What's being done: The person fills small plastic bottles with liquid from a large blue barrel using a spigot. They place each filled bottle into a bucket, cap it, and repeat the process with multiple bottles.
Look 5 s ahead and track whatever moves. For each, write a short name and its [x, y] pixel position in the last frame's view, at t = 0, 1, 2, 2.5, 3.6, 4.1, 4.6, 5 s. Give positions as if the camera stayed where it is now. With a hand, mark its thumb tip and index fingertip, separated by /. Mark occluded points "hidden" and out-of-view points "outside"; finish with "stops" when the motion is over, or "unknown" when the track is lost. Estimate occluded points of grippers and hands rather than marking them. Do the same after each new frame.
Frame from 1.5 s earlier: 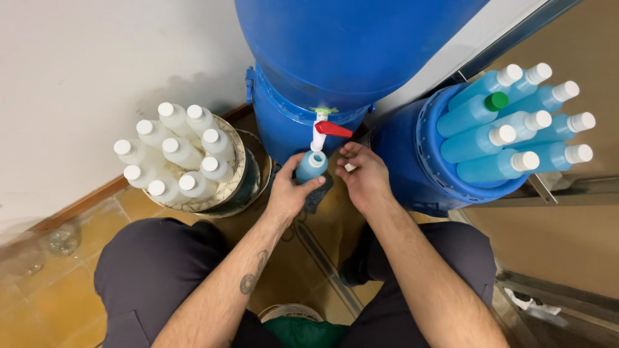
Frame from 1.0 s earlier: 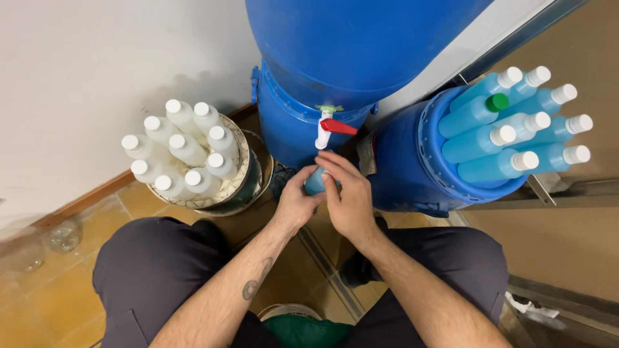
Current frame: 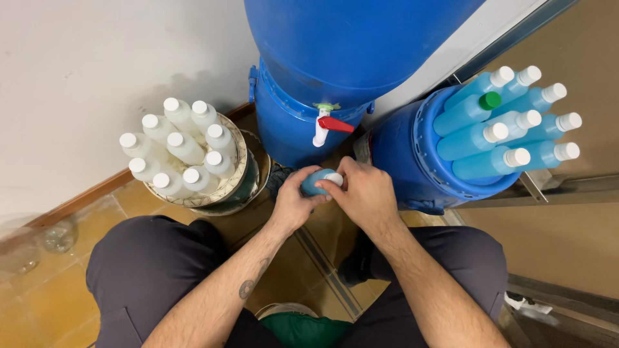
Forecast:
small plastic bottle: [316, 184] [314, 180] [320, 176] [383, 186] [501, 171] [506, 172] [511, 173] [516, 174]
white bottle cap: [334, 180] [329, 175] [331, 178] [416, 174] [533, 160] [537, 161] [540, 163] [543, 164]
small plastic bottle: [508, 126] [508, 126] [508, 126] [508, 126] [508, 126] [508, 126] [562, 111] [376, 176]
white bottle cap: [530, 119] [530, 119] [530, 119] [530, 119] [530, 119] [530, 119] [597, 106] [417, 146]
left hand: [334, 199]/[321, 170] [331, 192]/[319, 165] [331, 191]/[324, 159] [329, 200]/[330, 173] [317, 196]/[319, 189] [316, 196]/[319, 189] [318, 195]/[323, 188] [347, 216]/[323, 151]
right hand: [322, 183]/[341, 179] [331, 185]/[326, 167] [318, 182]/[322, 167] [383, 173]/[395, 164] [505, 154]/[514, 155] [495, 123]/[491, 116] [548, 142]/[561, 97] [427, 223]/[398, 146]

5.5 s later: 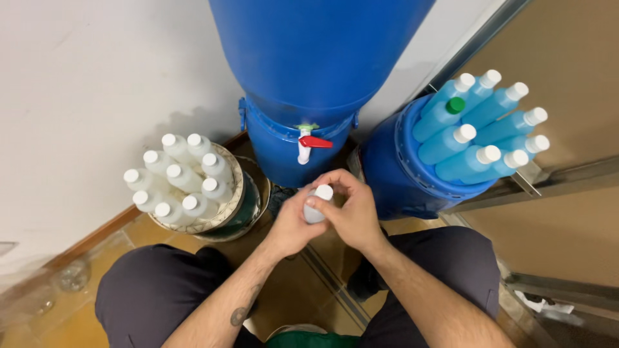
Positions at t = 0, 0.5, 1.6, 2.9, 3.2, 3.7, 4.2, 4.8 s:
small plastic bottle: [315, 207] [311, 198] [319, 203] [299, 173] [299, 173] stops
white bottle cap: [324, 192] [314, 184] [326, 189] [322, 208] [334, 195] hidden hidden [326, 192]
red spigot handle: [315, 142] [315, 142] [315, 142] [303, 148] stops
left hand: [335, 223]/[330, 194] [329, 212]/[321, 192] [335, 217]/[328, 190] [318, 180]/[302, 157] [312, 185]/[296, 157] [306, 188]/[290, 167] [296, 163]/[297, 165] [296, 164]/[298, 163]
right hand: [306, 202]/[318, 186] [350, 176]/[319, 162] [309, 193]/[300, 178] [300, 207]/[307, 158] [312, 183]/[312, 155] [316, 177]/[314, 166] [316, 172]/[314, 166] [315, 172]/[315, 167]

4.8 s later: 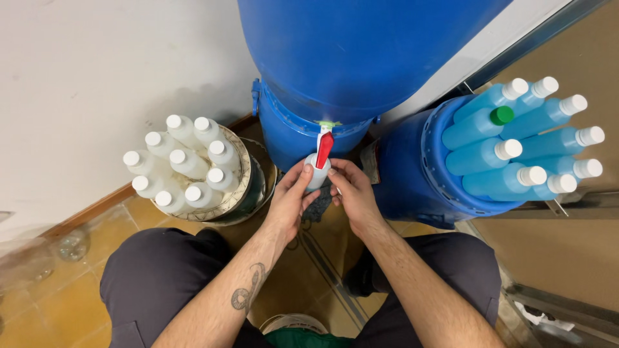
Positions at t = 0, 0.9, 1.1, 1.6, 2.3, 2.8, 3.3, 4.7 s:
white bottle cap: [339, 191] [336, 191] [337, 191] [336, 191] [336, 190] [350, 176] [350, 168] [358, 166]
left hand: [310, 162]/[312, 158] [306, 164]/[309, 155] [306, 164]/[309, 155] [304, 166]/[308, 155] [308, 165]/[309, 154] [304, 172]/[308, 155] [305, 173]/[308, 154] [326, 176]/[312, 151]
right hand: [328, 170]/[328, 162] [328, 172]/[326, 160] [328, 172]/[327, 160] [327, 172]/[326, 160] [327, 172]/[326, 160] [330, 165]/[340, 149] [308, 162]/[339, 139] [319, 163]/[336, 138]

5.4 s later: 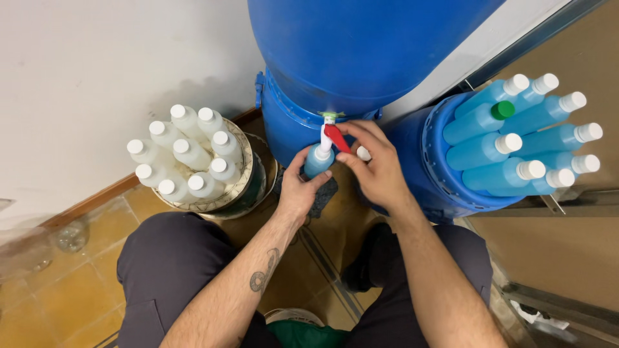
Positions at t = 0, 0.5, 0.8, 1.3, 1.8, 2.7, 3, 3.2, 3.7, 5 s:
small plastic bottle: [317, 162] [316, 162] [315, 176] [324, 192] [321, 183] [319, 184] [318, 182] [323, 182] [519, 141] [526, 138]
white bottle cap: [364, 153] [360, 157] [364, 167] [351, 172] [336, 179] [334, 179] [331, 179] [329, 182] [605, 149] [550, 130]
left hand: [330, 169]/[318, 144] [332, 165]/[320, 142] [335, 186]/[323, 162] [343, 206]/[335, 176] [343, 199]/[329, 168] [344, 200]/[329, 171] [341, 201]/[329, 167] [336, 198]/[326, 164] [325, 198]/[328, 182] [326, 203]/[327, 191]
right hand: [334, 150]/[337, 124] [363, 128]/[345, 130] [350, 160]/[346, 150] [335, 184]/[321, 176] [329, 182]/[329, 171] [330, 182]/[337, 171] [321, 185]/[327, 173] [316, 195]/[323, 172] [586, 149]/[594, 135] [370, 201]/[369, 197]

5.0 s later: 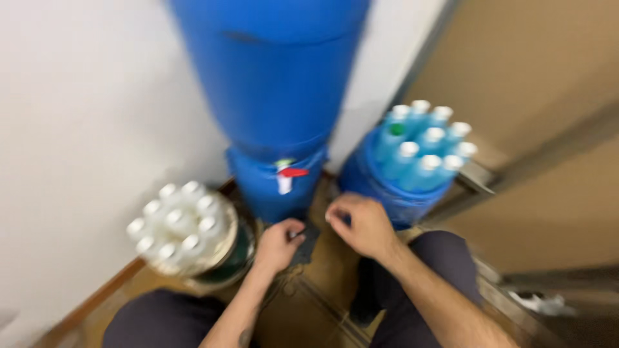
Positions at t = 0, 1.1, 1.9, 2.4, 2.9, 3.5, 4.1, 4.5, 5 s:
small plastic bottle: [196, 248] [280, 234] [277, 210] [279, 200] [278, 198] [278, 199] [281, 196] stops
white bottle cap: [191, 243] [267, 226] [257, 201] [267, 221] [275, 239] stops
red spigot handle: [294, 172] [294, 172] [294, 172] [294, 172] [294, 171] [285, 179] [288, 183] stops
left hand: [304, 237]/[303, 227] [277, 232]/[276, 220] [263, 205]/[270, 197] [274, 205]/[280, 221] [277, 202]/[281, 213] stops
right hand: [330, 217]/[329, 214] [280, 257]/[277, 236] [276, 228]/[279, 207] [274, 209]/[285, 191] [301, 186]/[306, 166] [288, 213]/[290, 185] [303, 192]/[293, 196] [313, 191]/[292, 195] [316, 187]/[291, 195]

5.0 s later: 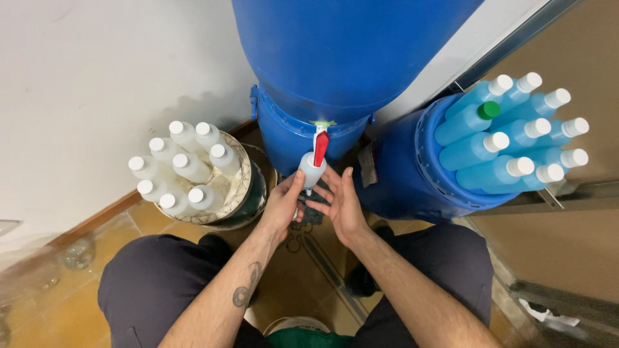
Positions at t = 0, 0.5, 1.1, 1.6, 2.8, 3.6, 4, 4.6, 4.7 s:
right hand: [354, 164]/[320, 161] [355, 162]/[321, 162] [322, 167]/[323, 163] stops

